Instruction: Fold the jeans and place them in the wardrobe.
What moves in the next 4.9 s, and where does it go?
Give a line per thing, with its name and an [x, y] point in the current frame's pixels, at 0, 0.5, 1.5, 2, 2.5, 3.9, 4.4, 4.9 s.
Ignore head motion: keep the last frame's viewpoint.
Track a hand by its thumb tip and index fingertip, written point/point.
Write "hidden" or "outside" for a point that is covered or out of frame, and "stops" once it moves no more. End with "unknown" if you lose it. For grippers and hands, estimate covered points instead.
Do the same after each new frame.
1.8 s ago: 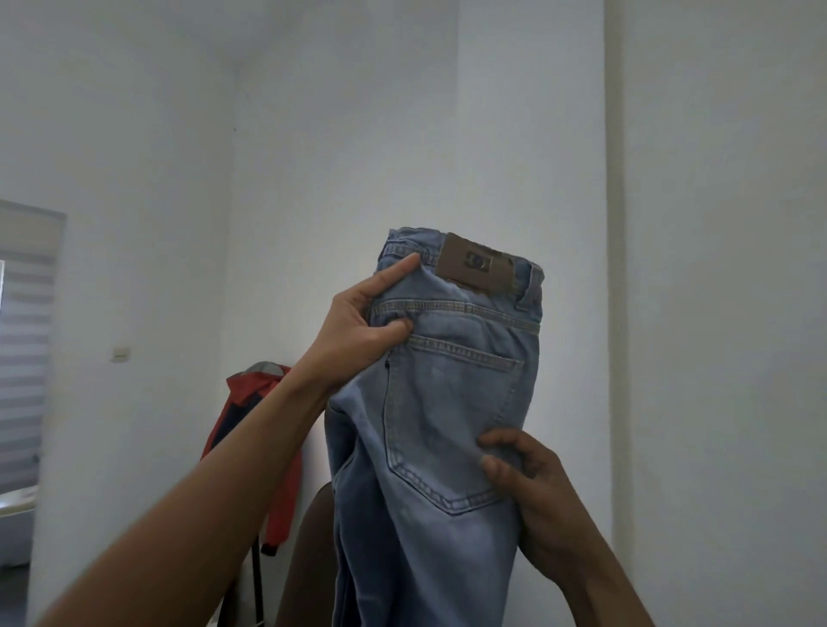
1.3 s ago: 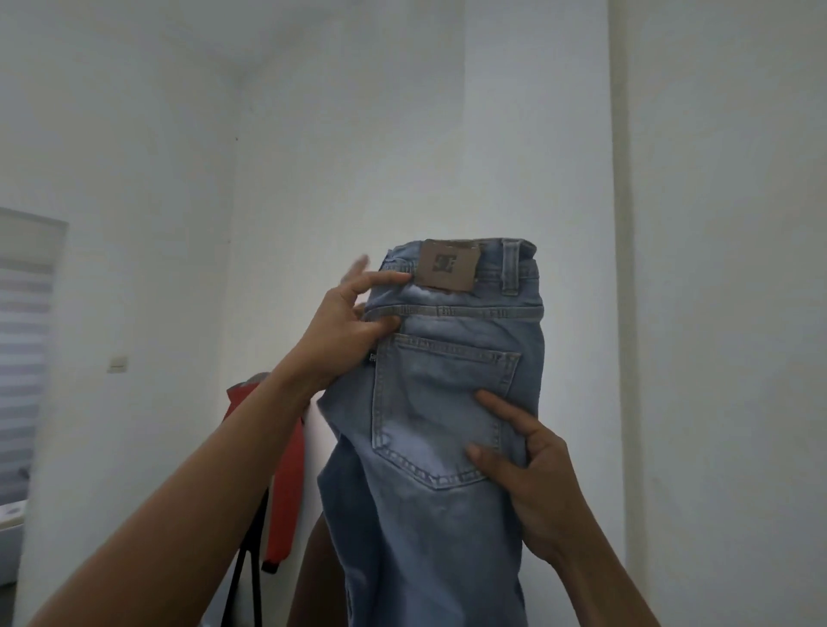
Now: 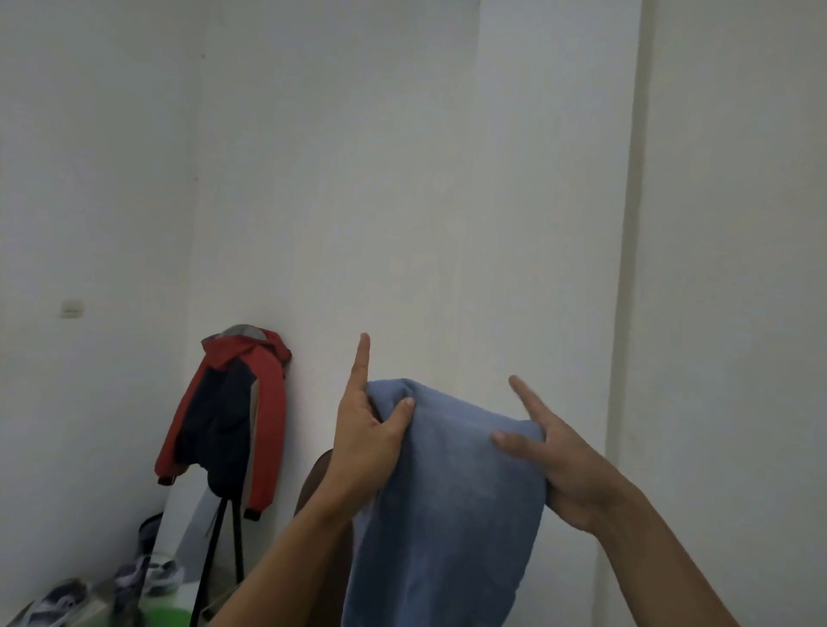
light blue jeans: [446, 504] [448, 515] [401, 553] [385, 504] [417, 461] [440, 497] [418, 515] [398, 533]
left hand: [410, 395]/[368, 334] [407, 438]/[378, 360] [373, 411]/[382, 381] [373, 383]/[387, 332] [397, 320]/[414, 279] [423, 479]/[379, 388] [401, 453]/[322, 359] [385, 470]/[365, 382]
right hand: [491, 424]/[494, 382] [481, 412]/[503, 369] [449, 431]/[469, 379] [456, 411]/[489, 359] [463, 407]/[508, 375] [478, 400]/[525, 346] [463, 474]/[486, 406] [459, 527]/[480, 414]

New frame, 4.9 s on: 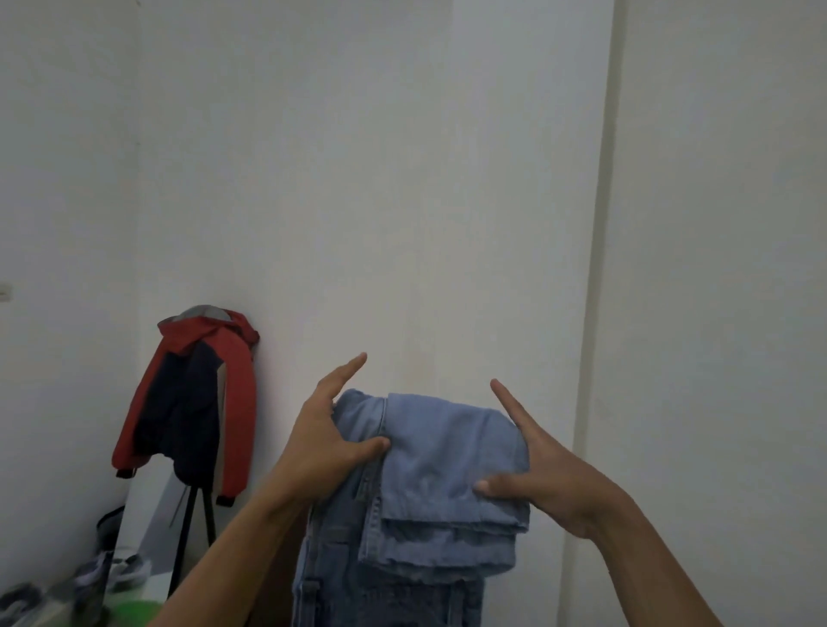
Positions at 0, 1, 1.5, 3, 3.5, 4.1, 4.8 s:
light blue jeans: [413, 504] [422, 503] [430, 503] [448, 575] outside hidden hidden
left hand: [395, 443]/[368, 356] [406, 428]/[378, 373] [414, 435]/[378, 406] [367, 509]/[383, 524] outside unknown
right hand: [477, 494]/[487, 384] [510, 417]/[486, 406] [496, 442]/[473, 428] [501, 610]/[508, 559] outside unknown

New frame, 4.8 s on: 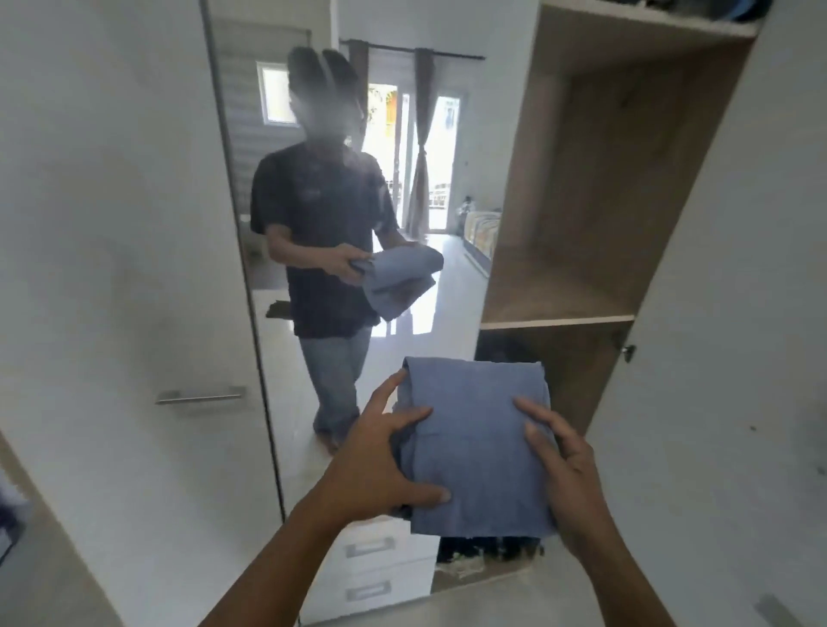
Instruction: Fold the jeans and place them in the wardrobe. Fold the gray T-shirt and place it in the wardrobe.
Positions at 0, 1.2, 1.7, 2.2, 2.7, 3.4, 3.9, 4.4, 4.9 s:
light blue jeans: [476, 446] [571, 237] [530, 234] [527, 231] [524, 232] [542, 239] hidden hidden hidden
left hand: [457, 488]/[435, 390] [564, 261]/[536, 233] [523, 249]/[506, 235] [519, 256]/[505, 244] [515, 271]/[497, 255] [561, 316]/[542, 319] [475, 537]/[415, 544] unknown
right hand: [528, 422]/[515, 405] [571, 238]/[572, 229] [531, 233]/[525, 241] [527, 253]/[523, 244] [526, 265]/[521, 259] [536, 293]/[526, 285] [470, 492]/[437, 479] outside unknown

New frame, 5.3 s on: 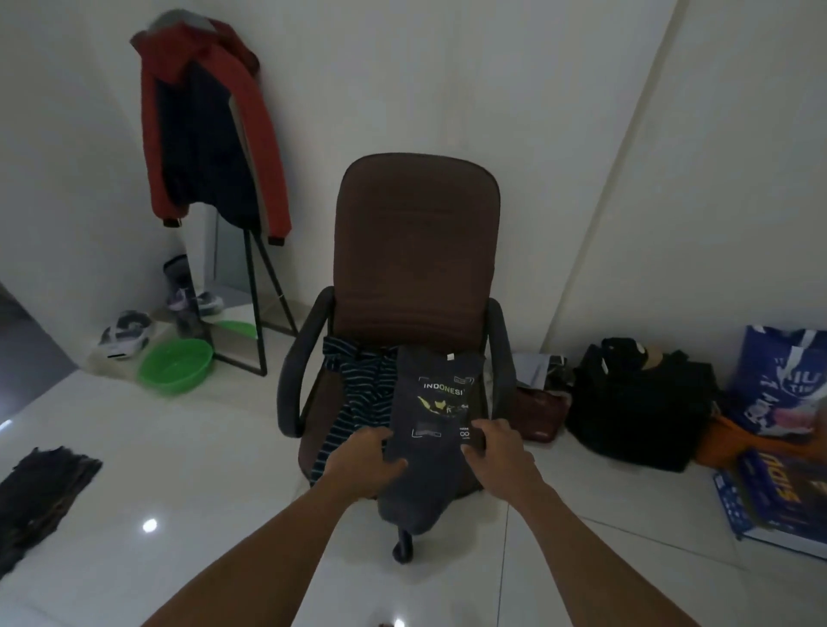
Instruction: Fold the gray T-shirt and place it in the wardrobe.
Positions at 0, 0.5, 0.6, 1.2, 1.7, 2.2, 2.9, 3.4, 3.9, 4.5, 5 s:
gray Indonesia T-shirt: [430, 433] [430, 433] [430, 433] [432, 434] [435, 443] [436, 444] [402, 339] [338, 145] outside outside outside
left hand: [407, 462]/[402, 455] [425, 354]/[414, 355] [430, 348]/[419, 349] [430, 348]/[425, 343] [421, 362]/[421, 358] [411, 353]/[415, 355] [360, 256]/[355, 244] [282, 14]/[306, 26] outside outside outside
right hand: [461, 443]/[473, 422] [453, 360]/[461, 352] [450, 354]/[456, 350] [459, 356]/[462, 354] [465, 362]/[467, 349] [466, 365]/[460, 368] [467, 266]/[454, 268] [466, 32]/[439, 43] outside outside outside

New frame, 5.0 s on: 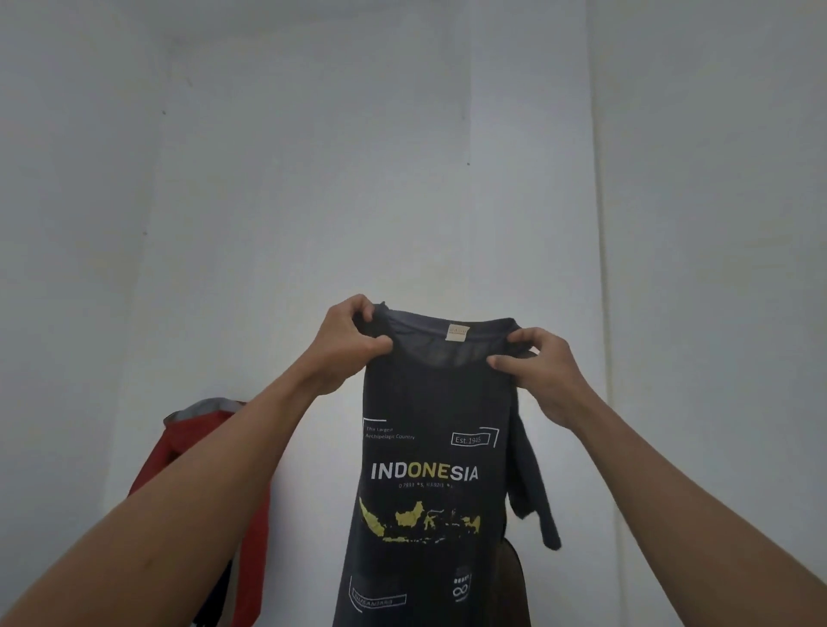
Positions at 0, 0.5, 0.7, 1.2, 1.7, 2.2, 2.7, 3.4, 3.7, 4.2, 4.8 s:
gray Indonesia T-shirt: [429, 478] [445, 468] [438, 468] [434, 493] [441, 608] outside outside outside outside outside outside
left hand: [380, 345]/[369, 326] [388, 329]/[368, 313] [385, 330]/[385, 320] [384, 350]/[391, 324] [401, 437]/[407, 419] [423, 543]/[440, 544] [430, 607]/[448, 614] outside outside outside outside
right hand: [489, 361]/[503, 344] [486, 337]/[507, 324] [483, 344]/[495, 336] [491, 351]/[481, 341] [478, 438]/[468, 432] [484, 544]/[478, 548] [483, 606]/[482, 618] outside outside outside outside

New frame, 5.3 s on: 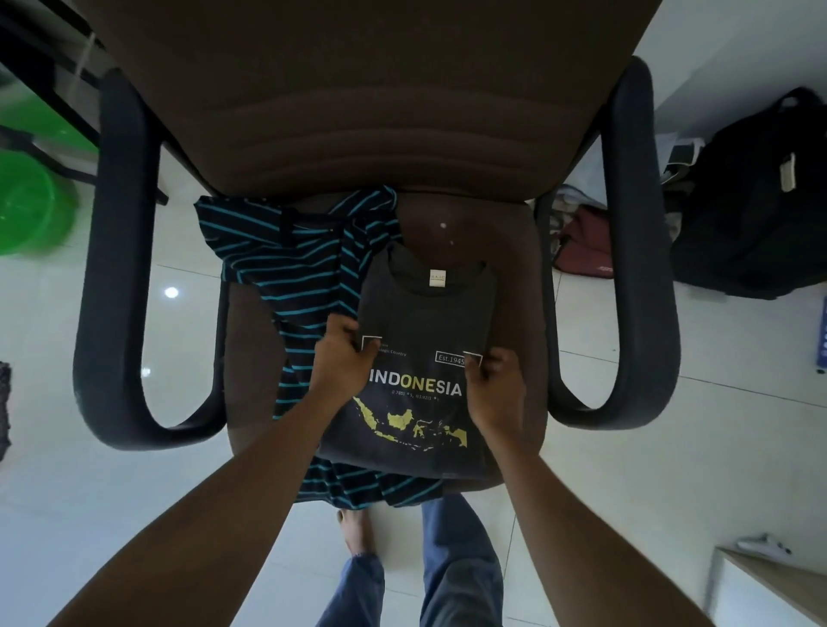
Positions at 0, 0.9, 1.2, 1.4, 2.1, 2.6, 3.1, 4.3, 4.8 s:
gray Indonesia T-shirt: [417, 368] [419, 369] [424, 372] [423, 373] [422, 369] [440, 370] [442, 390] hidden hidden
left hand: [374, 336]/[358, 329] [350, 407]/[367, 385] [352, 410]/[363, 383] [369, 393]/[363, 368] [374, 369]/[356, 345] [404, 386]/[374, 366] [399, 395]/[381, 334] unknown
right hand: [469, 356]/[482, 358] [474, 373]/[465, 373] [490, 375]/[477, 386] [480, 366]/[484, 369] [456, 378]/[491, 330] [472, 385]/[472, 361] [486, 398]/[485, 369] unknown

